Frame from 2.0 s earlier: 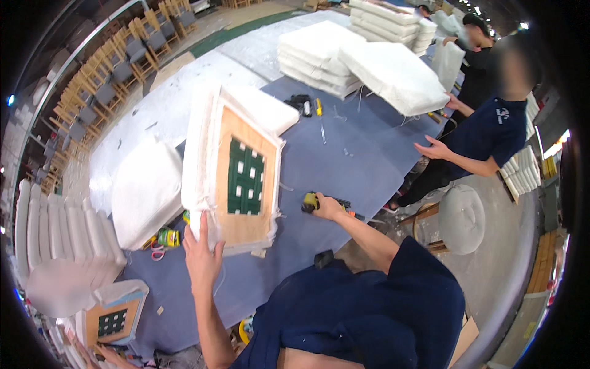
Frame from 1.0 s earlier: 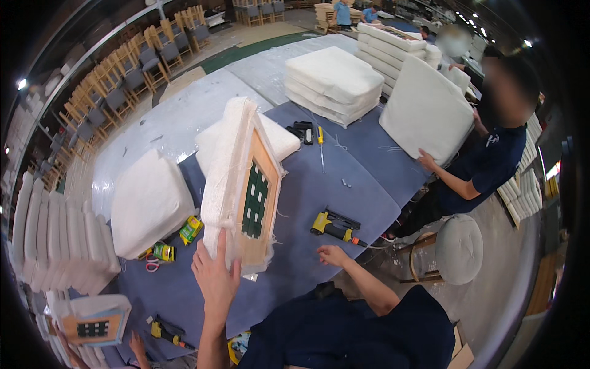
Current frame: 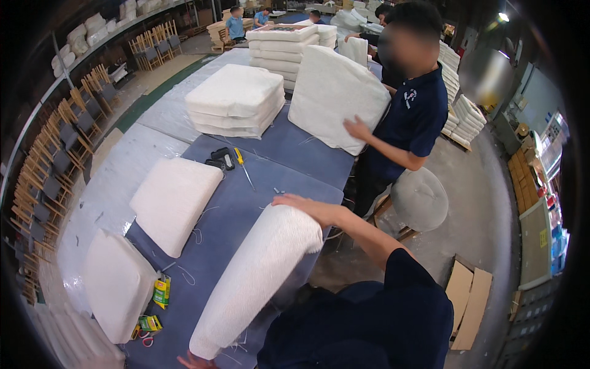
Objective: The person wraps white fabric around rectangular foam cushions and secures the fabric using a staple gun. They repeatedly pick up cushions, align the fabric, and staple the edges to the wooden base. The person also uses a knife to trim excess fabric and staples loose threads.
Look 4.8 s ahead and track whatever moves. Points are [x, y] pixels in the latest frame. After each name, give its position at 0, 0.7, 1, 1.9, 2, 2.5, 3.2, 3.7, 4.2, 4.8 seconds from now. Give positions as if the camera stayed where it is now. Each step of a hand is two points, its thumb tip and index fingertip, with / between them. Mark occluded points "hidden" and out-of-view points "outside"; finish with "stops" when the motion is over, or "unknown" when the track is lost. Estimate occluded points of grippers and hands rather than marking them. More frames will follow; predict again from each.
white seat cushion with wooden base and green webbing: [263, 275] [171, 208] [134, 158] [166, 194] stops
yellow-handled screwdriver: [242, 164] [242, 164] [242, 164] [242, 164] [242, 164] [242, 164] [242, 164] [242, 164] [232, 295] [257, 215]
right hand: [300, 237]/[273, 206] [260, 246]/[254, 224] [178, 178]/[178, 176] [193, 189]/[200, 197] [200, 208]/[204, 212] [263, 255]/[262, 255] [254, 192]/[263, 191] [256, 236]/[240, 229] [251, 290]/[245, 284] [263, 222]/[261, 211]

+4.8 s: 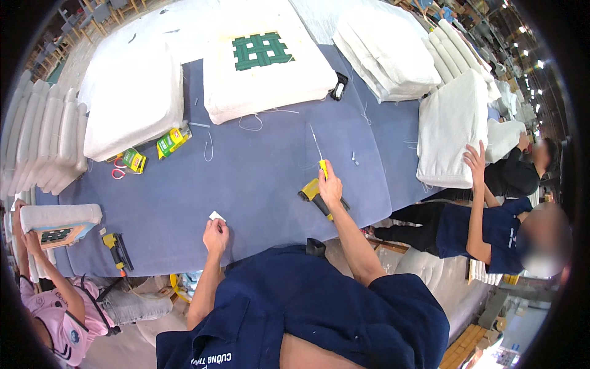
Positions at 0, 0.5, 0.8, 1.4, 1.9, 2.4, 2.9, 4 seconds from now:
yellow-handled screwdriver: [321, 159] [335, 151] [366, 179] [353, 221] [257, 26] [378, 131] [383, 147] [367, 174]
left hand: [223, 226]/[222, 226] [222, 225]/[221, 225] [219, 220]/[217, 222] [214, 215]/[210, 213] [195, 149]/[203, 138] [256, 235]/[255, 233] [272, 244]/[273, 244] [273, 239]/[274, 244]
right hand: [321, 171]/[328, 160] [335, 160]/[342, 154] [356, 183]/[356, 183] [362, 216]/[353, 216] [325, 50]/[334, 30] [372, 136]/[371, 132] [384, 153]/[387, 148] [366, 181]/[367, 173]

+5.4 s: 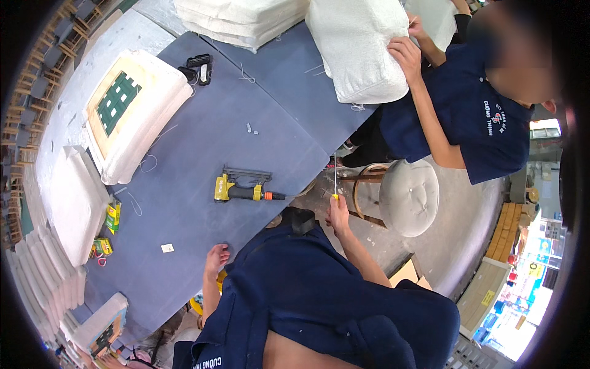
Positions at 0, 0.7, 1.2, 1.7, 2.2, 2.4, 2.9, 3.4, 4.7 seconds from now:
white seat cushion with wooden base and green webbing: [76, 203] [76, 203] [76, 203] [76, 203] [76, 203] [76, 203] [76, 203] [76, 203] [60, 221]
yellow-handled screwdriver: [335, 189] [316, 181] [347, 186] [321, 180] [282, 122] stops
small white label: [167, 248] [167, 248] [167, 248] [167, 248] [167, 248] [167, 248] [167, 248] [167, 249] [203, 183]
left hand: [220, 244]/[227, 246] [220, 243]/[225, 246] [220, 244]/[225, 247] [228, 234]/[225, 233] [233, 187]/[220, 179] [239, 224]/[238, 219] [205, 260]/[204, 254] [188, 279]/[188, 274] [86, 222]/[95, 212]
right hand: [331, 197]/[331, 196] [317, 190]/[320, 183] [344, 193]/[340, 192] [319, 178]/[314, 184] [290, 143]/[290, 126] [265, 171]/[258, 151] [221, 152]/[211, 138] [184, 258]/[172, 254] [259, 199]/[254, 189]

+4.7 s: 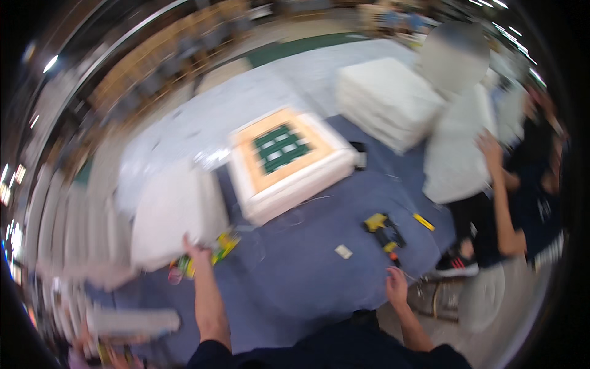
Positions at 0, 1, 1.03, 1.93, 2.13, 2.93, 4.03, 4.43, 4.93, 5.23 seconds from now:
white seat cushion with wooden base and green webbing: [175, 212] [260, 347] [259, 339] [266, 276] [283, 256] [282, 237] [298, 271] [298, 266] [286, 255] [277, 245]
left hand: [193, 232]/[204, 229] outside outside [255, 308]/[223, 271] [281, 268]/[254, 227] [314, 220]/[323, 202] [329, 237]/[338, 231] [332, 232]/[335, 226] [321, 238]/[335, 219] [307, 222]/[321, 206]
right hand: [390, 280]/[390, 270] [324, 256]/[313, 253] [325, 252]/[316, 248] [372, 197]/[353, 189] [383, 200]/[380, 181] [334, 210]/[332, 205] [346, 250]/[333, 263] [346, 251]/[336, 266] [331, 232]/[320, 242] [317, 217]/[311, 232]

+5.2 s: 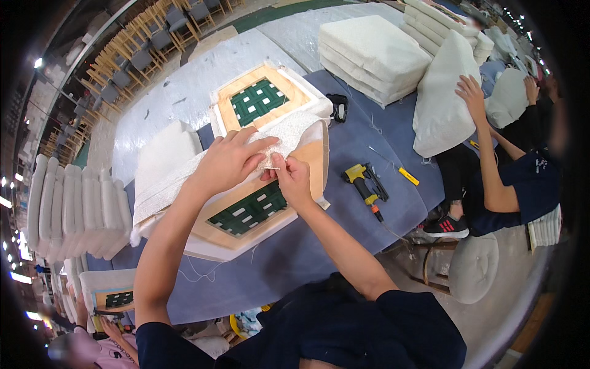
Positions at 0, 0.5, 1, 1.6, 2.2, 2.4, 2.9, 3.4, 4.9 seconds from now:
white seat cushion with wooden base and green webbing: [235, 187] [230, 187] [232, 190] [226, 193] [228, 196] [228, 197] [224, 197] [244, 199] [212, 245]
yellow and black staple gun: [365, 185] [365, 185] [365, 185] [363, 182] [315, 185] [293, 186] [296, 184] [371, 213] [371, 213]
left hand: [259, 160]/[273, 143] [262, 148]/[271, 137] [267, 146]/[271, 134] [270, 155]/[274, 138] [272, 156]/[276, 137] [269, 157]/[277, 136] [264, 158]/[269, 138] [201, 176]/[208, 161] [207, 275]/[200, 235]
right hand: [273, 157]/[270, 174] [266, 155]/[264, 171] [273, 154]/[271, 165] [355, 184]/[363, 169] [311, 191]/[312, 167] [300, 201]/[293, 167] [302, 192]/[300, 167] [350, 222]/[359, 210] [230, 252]/[217, 228]

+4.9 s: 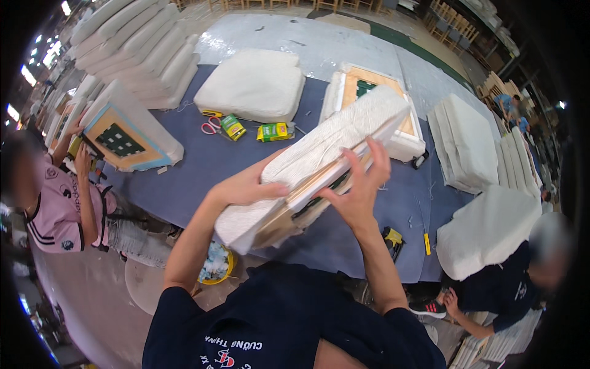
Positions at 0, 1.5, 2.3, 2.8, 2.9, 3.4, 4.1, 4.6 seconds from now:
white seat cushion with wooden base and green webbing: [313, 171] [365, 195] [337, 177] [325, 168] [325, 164] [321, 157] [283, 169] [305, 161]
yellow and black staple gun: [393, 243] [393, 243] [393, 243] [393, 243] [393, 243] [393, 243] [389, 243] [378, 230]
left hand: [290, 191]/[297, 153] [340, 226]/[315, 236] [316, 234]/[331, 206] [300, 223]/[310, 189] [300, 221]/[310, 188] [294, 200]/[273, 161] [259, 191]/[233, 160] [294, 212]/[273, 170]
right hand: [317, 188]/[343, 161] [356, 245]/[354, 241] [320, 235]/[318, 233] [298, 216]/[304, 223] [298, 214]/[303, 221] [299, 211]/[300, 212] [385, 243]/[407, 240] [361, 249]/[361, 243]

